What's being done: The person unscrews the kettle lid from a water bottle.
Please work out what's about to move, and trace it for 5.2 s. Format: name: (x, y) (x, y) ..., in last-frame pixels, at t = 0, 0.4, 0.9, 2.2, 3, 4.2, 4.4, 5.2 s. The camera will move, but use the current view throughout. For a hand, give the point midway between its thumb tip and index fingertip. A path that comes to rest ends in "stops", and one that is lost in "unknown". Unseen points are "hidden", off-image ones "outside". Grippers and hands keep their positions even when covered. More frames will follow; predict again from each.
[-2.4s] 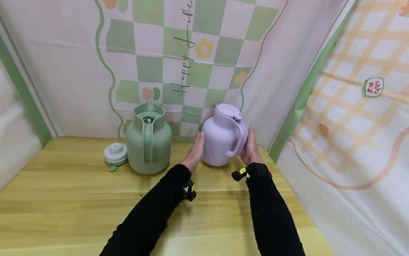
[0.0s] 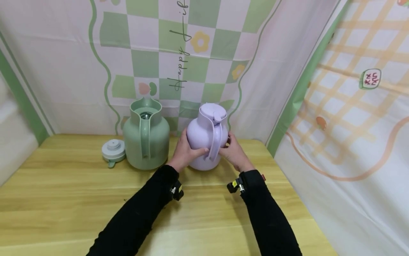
purple kettle: (207, 141) (205, 144) (203, 148) (198, 165) (196, 169) stops
purple kettle lid: (213, 111) (211, 114) (209, 117) (203, 133) (203, 137) stops
left hand: (207, 136) (205, 140) (203, 144) (198, 163) (196, 169) stops
right hand: (226, 138) (225, 141) (222, 145) (219, 163) (218, 169) (234, 163) (222, 169) (200, 178)

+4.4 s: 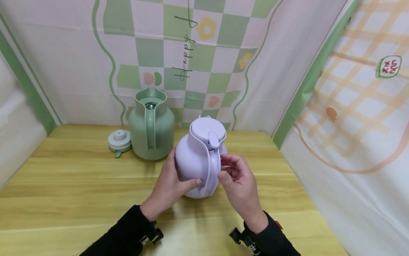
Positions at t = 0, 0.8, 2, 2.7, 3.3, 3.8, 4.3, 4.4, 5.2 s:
left hand: (200, 162) (201, 162) (186, 159) (214, 122) (230, 126) stops
right hand: (229, 162) (206, 171) (208, 179) (209, 179) (208, 171) (206, 169) stops

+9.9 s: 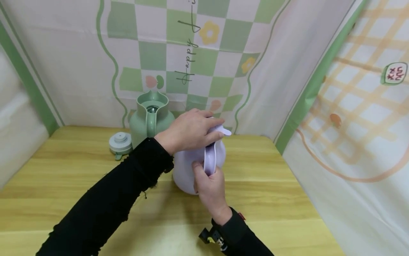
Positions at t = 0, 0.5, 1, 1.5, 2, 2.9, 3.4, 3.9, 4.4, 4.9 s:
left hand: (231, 128) (232, 127) (230, 129) (231, 126) (227, 128) (227, 129) (226, 132) (220, 131) stops

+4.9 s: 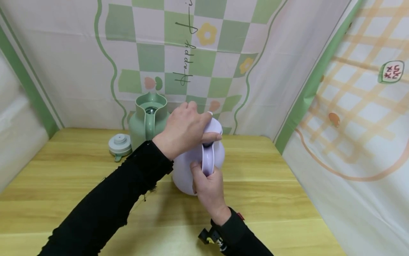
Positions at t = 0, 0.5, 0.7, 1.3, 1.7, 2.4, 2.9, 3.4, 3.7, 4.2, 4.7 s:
left hand: (220, 131) (226, 122) (225, 126) (225, 127) (226, 127) (223, 130) (223, 129) (218, 131) (216, 132) (215, 134) (226, 115)

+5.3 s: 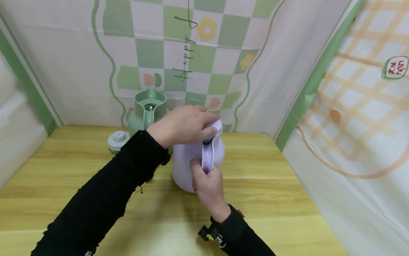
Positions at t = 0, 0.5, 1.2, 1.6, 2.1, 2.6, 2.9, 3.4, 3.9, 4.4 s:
left hand: (226, 125) (227, 122) (231, 114) (227, 111) (224, 120) (225, 121) (228, 115) (224, 118) (218, 125) (213, 127)

